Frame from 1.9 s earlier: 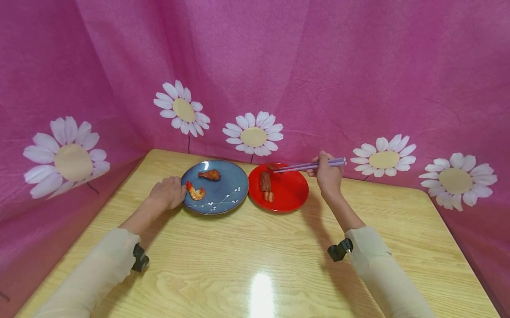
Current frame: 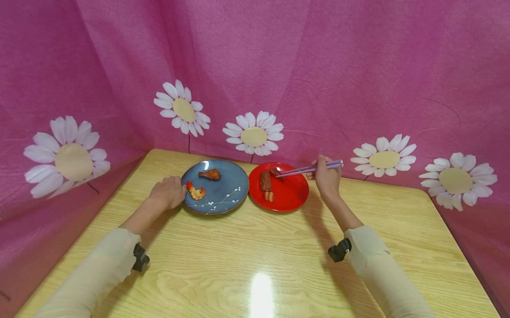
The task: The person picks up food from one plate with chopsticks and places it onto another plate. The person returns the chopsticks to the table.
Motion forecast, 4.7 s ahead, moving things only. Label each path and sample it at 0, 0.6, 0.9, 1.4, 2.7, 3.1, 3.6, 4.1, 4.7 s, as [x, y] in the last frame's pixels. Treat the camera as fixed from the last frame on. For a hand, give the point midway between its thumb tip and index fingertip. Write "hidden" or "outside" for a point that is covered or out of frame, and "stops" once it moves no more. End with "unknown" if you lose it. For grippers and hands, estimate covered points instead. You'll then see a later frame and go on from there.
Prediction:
pair of purple chopsticks: [308, 169] [300, 166] [287, 165] [261, 169] [230, 176] [228, 177] [225, 178] [232, 177] [241, 174]
orange shrimp: [196, 193] [196, 193] [196, 193] [196, 193] [196, 193] [196, 193] [196, 192] [205, 190] [212, 184]
right hand: [317, 159] [306, 156] [292, 156] [268, 158] [236, 166] [233, 167] [231, 167] [239, 166] [251, 162]

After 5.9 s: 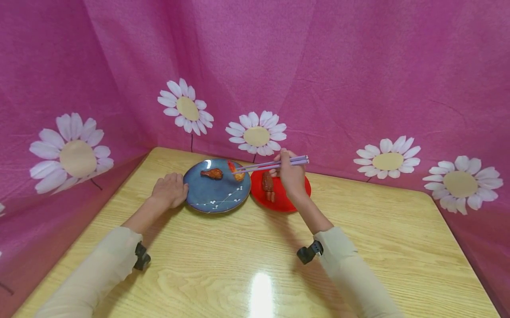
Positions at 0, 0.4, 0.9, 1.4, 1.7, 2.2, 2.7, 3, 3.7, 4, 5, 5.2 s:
pair of purple chopsticks: [272, 165] [283, 164] [299, 162] [314, 164] [321, 166] [329, 169] [332, 173] [331, 173] [327, 175] [327, 176] [311, 170] [304, 168]
orange shrimp: [237, 173] [247, 170] [262, 166] [276, 169] [282, 170] [291, 173] [296, 178] stops
right hand: [281, 155] [292, 154] [309, 153] [324, 155] [330, 156] [337, 159] [341, 163] [339, 163] [335, 165] [335, 166] [317, 161] [310, 160]

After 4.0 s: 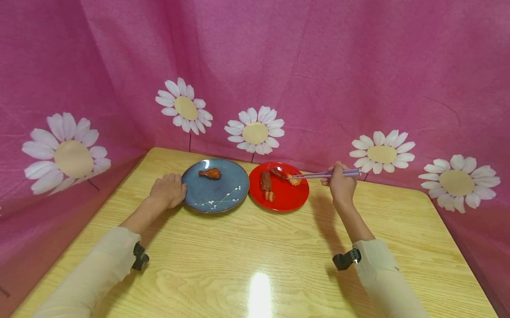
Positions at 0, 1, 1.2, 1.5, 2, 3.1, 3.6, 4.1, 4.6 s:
pair of purple chopsticks: [325, 175] [309, 168] [303, 167] [291, 166] [270, 165] [241, 169] [240, 168] stops
right hand: [333, 165] [315, 160] [309, 159] [297, 157] [277, 156] [248, 158] [247, 159] [243, 159] [243, 160]

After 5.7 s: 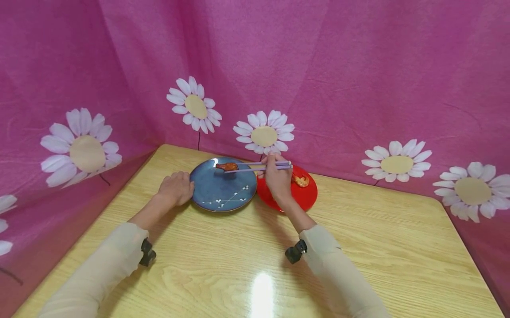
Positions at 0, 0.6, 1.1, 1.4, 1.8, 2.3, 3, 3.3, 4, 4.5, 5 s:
pair of purple chopsticks: [258, 166] [279, 162] [296, 163] [304, 163] [315, 165] [320, 171] [326, 179] [328, 181] [331, 188] [332, 190] [334, 192]
brown chicken drumstick: [228, 167] [241, 161] [256, 160] [263, 158] [272, 161] [278, 166] [284, 176] [285, 178] [290, 186] [292, 189] [292, 191]
right hand: [269, 157] [287, 153] [305, 154] [314, 155] [325, 157] [331, 161] [336, 169] [338, 171] [341, 176] [342, 179] [343, 180]

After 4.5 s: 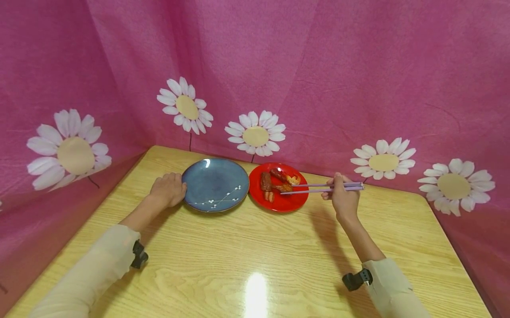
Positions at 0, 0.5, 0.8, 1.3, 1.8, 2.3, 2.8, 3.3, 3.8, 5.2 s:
pair of purple chopsticks: [323, 188] [325, 190] [327, 189] [328, 188] [336, 185] [353, 189] [352, 193] [347, 201] [344, 207] [333, 220]
right hand: [332, 177] [333, 178] [334, 178] [336, 177] [344, 175] [358, 179] [354, 185] [345, 198] [339, 208] [331, 229]

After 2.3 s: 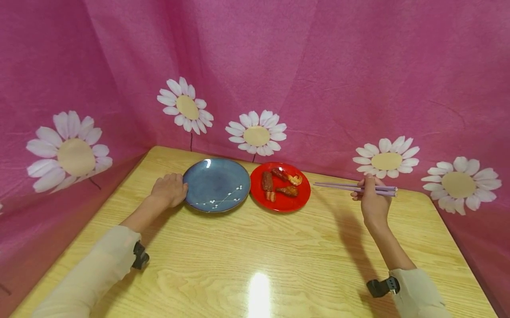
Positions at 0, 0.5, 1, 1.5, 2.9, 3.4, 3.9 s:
pair of purple chopsticks: [355, 188] [355, 192] [349, 201] [346, 206] [335, 219] [332, 220] hidden
right hand: [361, 178] [356, 184] [347, 198] [342, 208] [333, 229] [333, 228] unknown

